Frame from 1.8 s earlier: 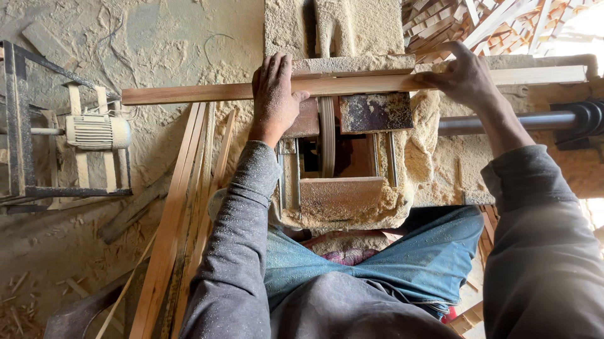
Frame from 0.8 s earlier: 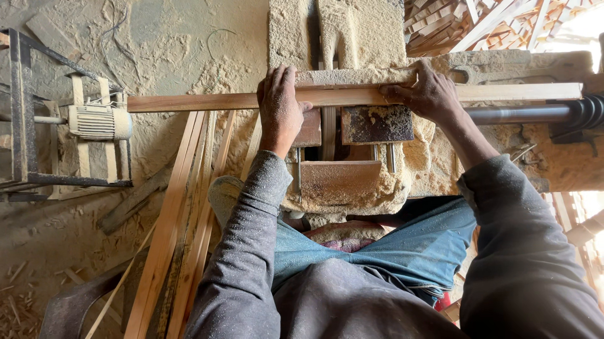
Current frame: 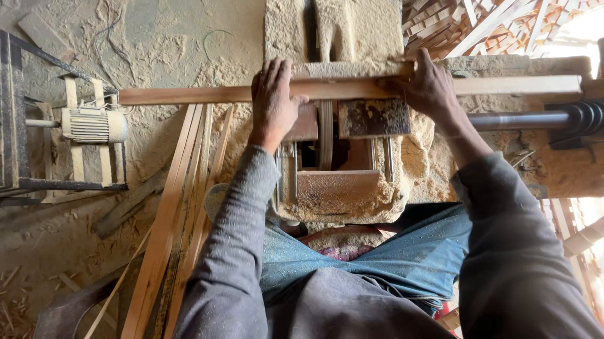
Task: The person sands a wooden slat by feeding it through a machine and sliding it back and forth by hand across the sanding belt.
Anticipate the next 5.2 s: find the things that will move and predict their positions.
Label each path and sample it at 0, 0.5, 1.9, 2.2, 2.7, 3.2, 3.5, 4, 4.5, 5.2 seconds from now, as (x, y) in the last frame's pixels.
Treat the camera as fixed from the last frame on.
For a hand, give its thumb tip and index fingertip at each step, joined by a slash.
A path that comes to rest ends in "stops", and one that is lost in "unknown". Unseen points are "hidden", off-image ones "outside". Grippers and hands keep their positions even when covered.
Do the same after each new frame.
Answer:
long wooden slat: (351, 89) (376, 73) (375, 132) (374, 89) (395, 75) (403, 89) (404, 99) (396, 129) (406, 74) (425, 86)
sawdust-covered sliding carriage with fence: (347, 100) (347, 86) (348, 143) (347, 100) (346, 88) (347, 101) (348, 110) (349, 142) (345, 89) (346, 98)
left hand: (303, 97)/(285, 58) (304, 83)/(286, 41) (308, 137)/(289, 102) (300, 96)/(286, 60) (304, 84)/(285, 43) (306, 99)/(288, 60) (305, 108)/(289, 71) (308, 140)/(292, 103) (310, 84)/(284, 43) (303, 95)/(287, 55)
right hand: (381, 84)/(408, 63) (409, 68)/(432, 40) (391, 120)/(407, 106) (391, 80)/(407, 62) (412, 70)/(426, 46) (385, 83)/(406, 82) (386, 90)/(409, 92) (394, 122)/(407, 102) (400, 73)/(433, 35) (381, 79)/(406, 77)

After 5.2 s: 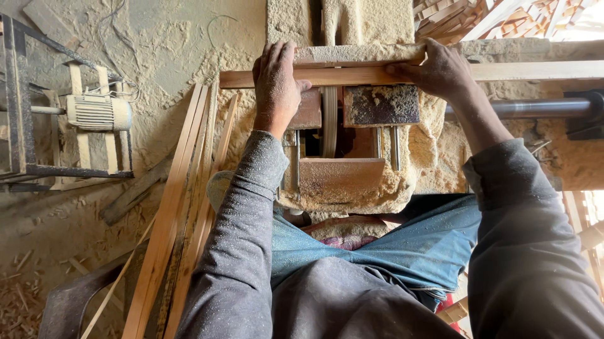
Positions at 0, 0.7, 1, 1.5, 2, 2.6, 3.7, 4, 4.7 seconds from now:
long wooden slat: (436, 73) (440, 96) (438, 120) (461, 57) (476, 60) (488, 84) (486, 57) (499, 54) (513, 77)
sawdust-covered sliding carriage with fence: (353, 87) (354, 108) (356, 133) (352, 74) (352, 76) (354, 96) (352, 75) (353, 72) (354, 90)
left hand: (308, 84)/(291, 41) (307, 106)/(294, 71) (312, 128)/(295, 90) (316, 72)/(293, 28) (311, 74)/(293, 32) (311, 93)/(294, 55) (319, 76)/(292, 29) (312, 70)/(293, 27) (310, 86)/(295, 49)
right hand: (390, 67)/(416, 65) (390, 90)/(416, 74) (401, 111)/(414, 91) (405, 57)/(439, 22) (388, 63)/(409, 36) (387, 76)/(420, 68) (399, 58)/(434, 25) (422, 53)/(448, 25) (386, 70)/(420, 65)

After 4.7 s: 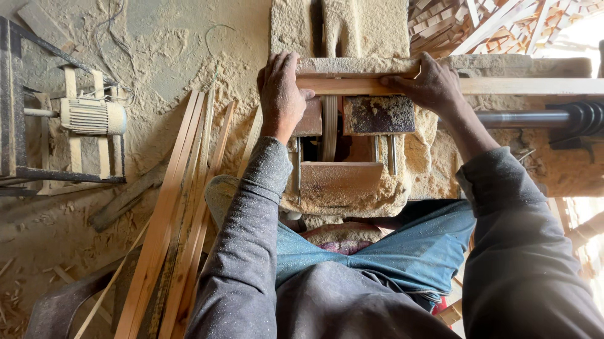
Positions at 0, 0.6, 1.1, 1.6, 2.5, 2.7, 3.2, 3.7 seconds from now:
long wooden slat: (502, 87) (506, 111) (498, 92) (510, 69) (520, 87) (519, 91) (519, 100) (523, 115)
sawdust-covered sliding carriage with fence: (353, 97) (354, 119) (353, 103) (353, 83) (351, 96) (349, 99) (350, 106) (349, 119)
left hand: (311, 93)/(297, 57) (314, 119)/(299, 84) (313, 102)/(298, 66) (322, 65)/(299, 33) (327, 83)/(297, 58) (326, 86)/(294, 61) (326, 91)/(294, 68) (325, 105)/(295, 83)
right hand: (384, 78)/(415, 75) (390, 101)/(412, 89) (388, 85)/(407, 61) (417, 65)/(454, 27) (416, 82)/(443, 52) (415, 85)/(439, 56) (415, 90)/(442, 58) (416, 105)/(442, 69)

